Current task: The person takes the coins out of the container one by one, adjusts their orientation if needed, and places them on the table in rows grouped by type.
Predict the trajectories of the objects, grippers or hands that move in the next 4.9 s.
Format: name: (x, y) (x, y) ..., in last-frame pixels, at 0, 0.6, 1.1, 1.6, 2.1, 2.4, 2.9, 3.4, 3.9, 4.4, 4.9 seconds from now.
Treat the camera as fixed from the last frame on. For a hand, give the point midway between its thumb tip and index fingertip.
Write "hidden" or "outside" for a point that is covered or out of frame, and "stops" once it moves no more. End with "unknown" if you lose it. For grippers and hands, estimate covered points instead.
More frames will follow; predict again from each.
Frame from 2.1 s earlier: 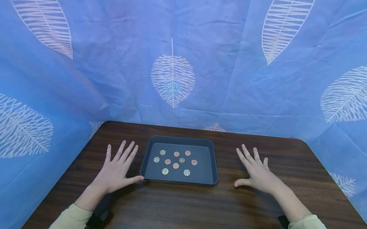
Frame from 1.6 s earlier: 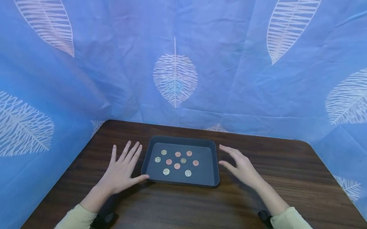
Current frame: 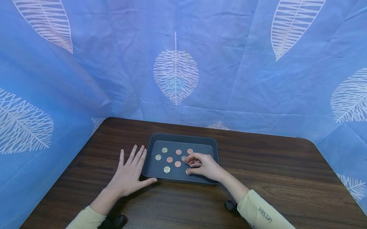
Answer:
silver coin: (189, 171) (188, 171) (189, 171) (189, 171) (189, 171) (189, 171) (189, 171) (189, 171) (190, 166) (205, 156) (219, 151)
right hand: (190, 166) (190, 170) (190, 171) (191, 172) (191, 171) (192, 171) (192, 170) (191, 172) (194, 165) (209, 154) (223, 149)

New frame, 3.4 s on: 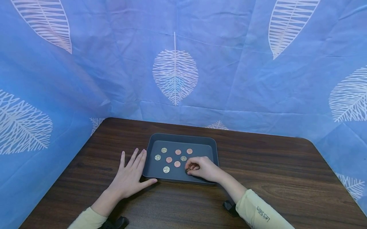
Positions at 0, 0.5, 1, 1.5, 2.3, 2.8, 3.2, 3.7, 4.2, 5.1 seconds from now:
silver coin: (188, 170) (190, 166) (204, 156) (219, 151) (224, 153) (226, 155) stops
right hand: (191, 172) (194, 165) (209, 154) (222, 148) (228, 151) (229, 154) stops

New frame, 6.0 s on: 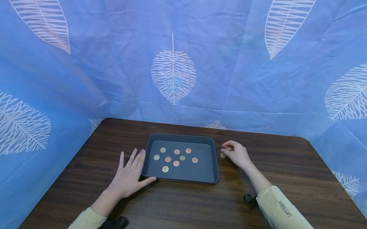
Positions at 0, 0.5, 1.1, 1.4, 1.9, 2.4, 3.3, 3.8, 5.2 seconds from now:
copper coin: (195, 160) (195, 160) (195, 160) (195, 160) (195, 161) (194, 161) (197, 156) (221, 153) (222, 166)
right hand: (226, 149) (212, 148) (197, 157) (196, 159) (197, 162) (197, 163) (202, 156) (225, 152) (226, 164)

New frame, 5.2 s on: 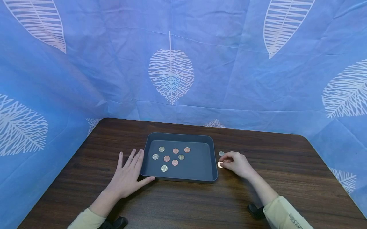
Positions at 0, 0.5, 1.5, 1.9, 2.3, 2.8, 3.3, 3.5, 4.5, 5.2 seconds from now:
silver coin: (181, 157) (181, 157) (181, 157) (181, 157) (181, 157) (181, 157) (181, 157) (181, 157) (182, 157) (189, 152)
right hand: (224, 163) (225, 164) (218, 153) (202, 152) (186, 154) (184, 155) (184, 157) (184, 157) (185, 159) (195, 151)

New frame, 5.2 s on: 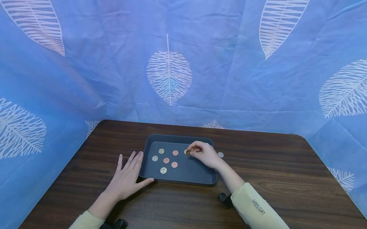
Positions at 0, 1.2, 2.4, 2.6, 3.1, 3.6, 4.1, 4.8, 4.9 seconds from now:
silver coin: (188, 153) (229, 153) (229, 155) stops
right hand: (193, 151) (233, 150) (234, 154) (234, 154) (235, 154) (235, 154) (231, 150) (202, 146) (199, 146)

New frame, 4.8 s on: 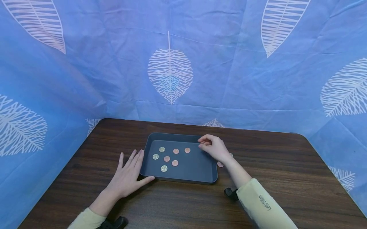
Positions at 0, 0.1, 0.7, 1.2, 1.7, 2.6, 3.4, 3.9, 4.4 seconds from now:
copper coin: (188, 150) (188, 150) (188, 150) (187, 151) (188, 150) (189, 151) (223, 151) (230, 162) (231, 164)
right hand: (203, 144) (199, 145) (190, 147) (190, 149) (191, 151) (193, 149) (227, 150) (235, 158) (236, 162)

